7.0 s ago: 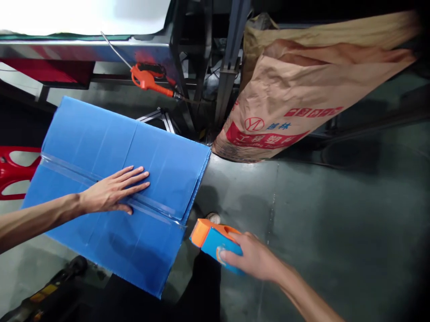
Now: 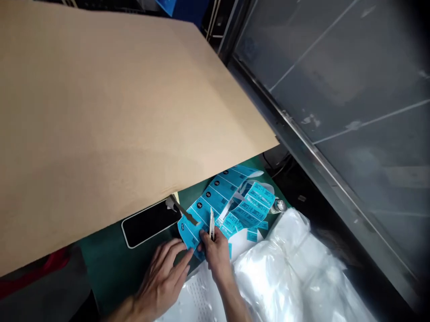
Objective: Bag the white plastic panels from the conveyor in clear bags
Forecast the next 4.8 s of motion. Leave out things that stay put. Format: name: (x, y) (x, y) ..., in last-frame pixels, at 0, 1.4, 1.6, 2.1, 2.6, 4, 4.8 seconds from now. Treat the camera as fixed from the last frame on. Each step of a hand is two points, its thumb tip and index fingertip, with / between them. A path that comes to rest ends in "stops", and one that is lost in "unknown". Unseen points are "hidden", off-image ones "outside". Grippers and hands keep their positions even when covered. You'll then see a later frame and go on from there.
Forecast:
slim cream-handled knife: (212, 226) (165, 260) (164, 261) (169, 267) (175, 274) (185, 266) (168, 261)
long strip of blue labels: (215, 199) (195, 224) (195, 225) (195, 224) (197, 224) (201, 221) (199, 225)
left hand: (184, 267)/(194, 250) (154, 294)/(167, 273) (155, 294)/(167, 272) (156, 293)/(168, 272) (155, 293)/(167, 271) (164, 278)/(175, 260) (157, 282)/(167, 264)
right hand: (206, 230)/(205, 236) (174, 269)/(171, 254) (174, 270)/(172, 254) (182, 280)/(176, 262) (188, 289)/(183, 270) (193, 277)/(190, 262) (174, 271)/(172, 257)

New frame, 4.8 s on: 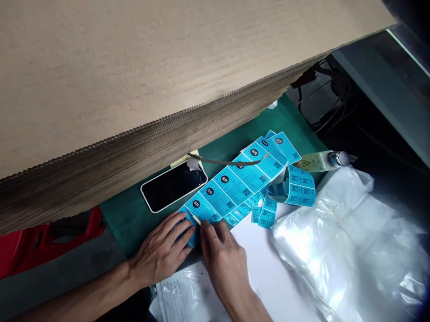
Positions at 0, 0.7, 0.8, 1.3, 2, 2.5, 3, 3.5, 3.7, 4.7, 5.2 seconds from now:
slim cream-handled knife: (200, 224) (218, 242) (222, 247) (220, 227) (204, 218) (218, 233) (236, 251) (199, 207) (200, 209) (237, 240) (237, 240)
long strip of blue labels: (232, 186) (232, 187) (233, 188) (230, 187) (230, 188) (229, 188) (230, 187) (226, 193) (229, 194) (263, 196) (263, 196)
large blue label with black dot: hidden hidden hidden hidden hidden hidden hidden (164, 256) (162, 259) (226, 240) (265, 228)
small blue label: hidden hidden hidden hidden hidden hidden hidden hidden hidden (287, 217) (288, 227)
left hand: (188, 246)/(198, 229) (187, 245)/(198, 228) (186, 246)/(197, 229) (196, 242)/(201, 227) unknown
right hand: (206, 236)/(202, 221) (229, 260)/(224, 248) (233, 264)/(228, 251) (230, 243)/(223, 229) (211, 229)/(207, 221) (228, 249)/(223, 236) (247, 268)/(242, 254) (190, 225)/(202, 199) (181, 239)/(204, 201) (274, 225)/(274, 224) (264, 237)/(285, 228)

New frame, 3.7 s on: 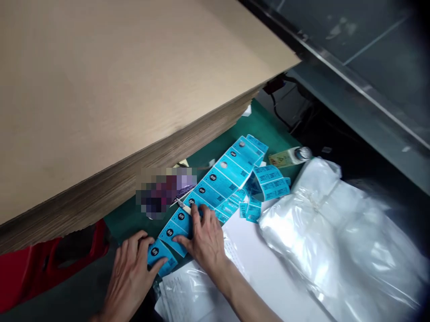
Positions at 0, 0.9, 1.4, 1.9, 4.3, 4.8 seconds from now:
slim cream-handled knife: (189, 209) (217, 229) (217, 229) (217, 229) hidden hidden
long strip of blue labels: (211, 193) (235, 192) (235, 192) (235, 192) hidden hidden
large blue label with black dot: (161, 258) (213, 232) (242, 218) (251, 204) hidden hidden
small blue label: hidden (265, 208) (266, 216) (259, 220) hidden outside
right hand: (176, 237)/(193, 203) (254, 216)/(255, 215) (247, 227)/(263, 218) (256, 230)/(252, 225) unknown

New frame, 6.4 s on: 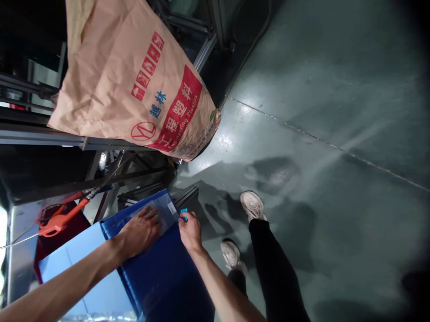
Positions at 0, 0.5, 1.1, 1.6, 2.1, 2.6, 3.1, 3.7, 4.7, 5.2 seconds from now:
small blue label: (184, 215) (172, 210) (164, 216) (159, 220) (161, 217) (163, 214) (165, 212) (165, 212) hidden hidden
left hand: (162, 234)/(163, 229) (159, 233)/(162, 230) (159, 217)/(163, 218) (160, 218)/(165, 217) (165, 226)/(163, 226) (167, 237)/(169, 220) (162, 236)/(165, 233) unknown
right hand: (181, 218)/(179, 215) (165, 221)/(172, 211) (170, 221)/(169, 212) (166, 223)/(164, 223) (171, 225)/(167, 221) (173, 231)/(168, 221) (173, 233)/(165, 222) (172, 253)/(172, 247) unknown

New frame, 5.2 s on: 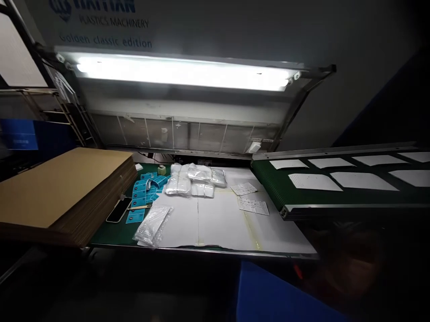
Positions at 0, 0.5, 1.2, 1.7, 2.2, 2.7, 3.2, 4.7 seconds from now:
white slotted plastic panel: (243, 189) (243, 189) (246, 193) (233, 195) (213, 202) (182, 214) (178, 211) hidden
white slotted plastic panel: (253, 206) (253, 206) (251, 209) (229, 205) (200, 200) (194, 191) (186, 199) (236, 220)

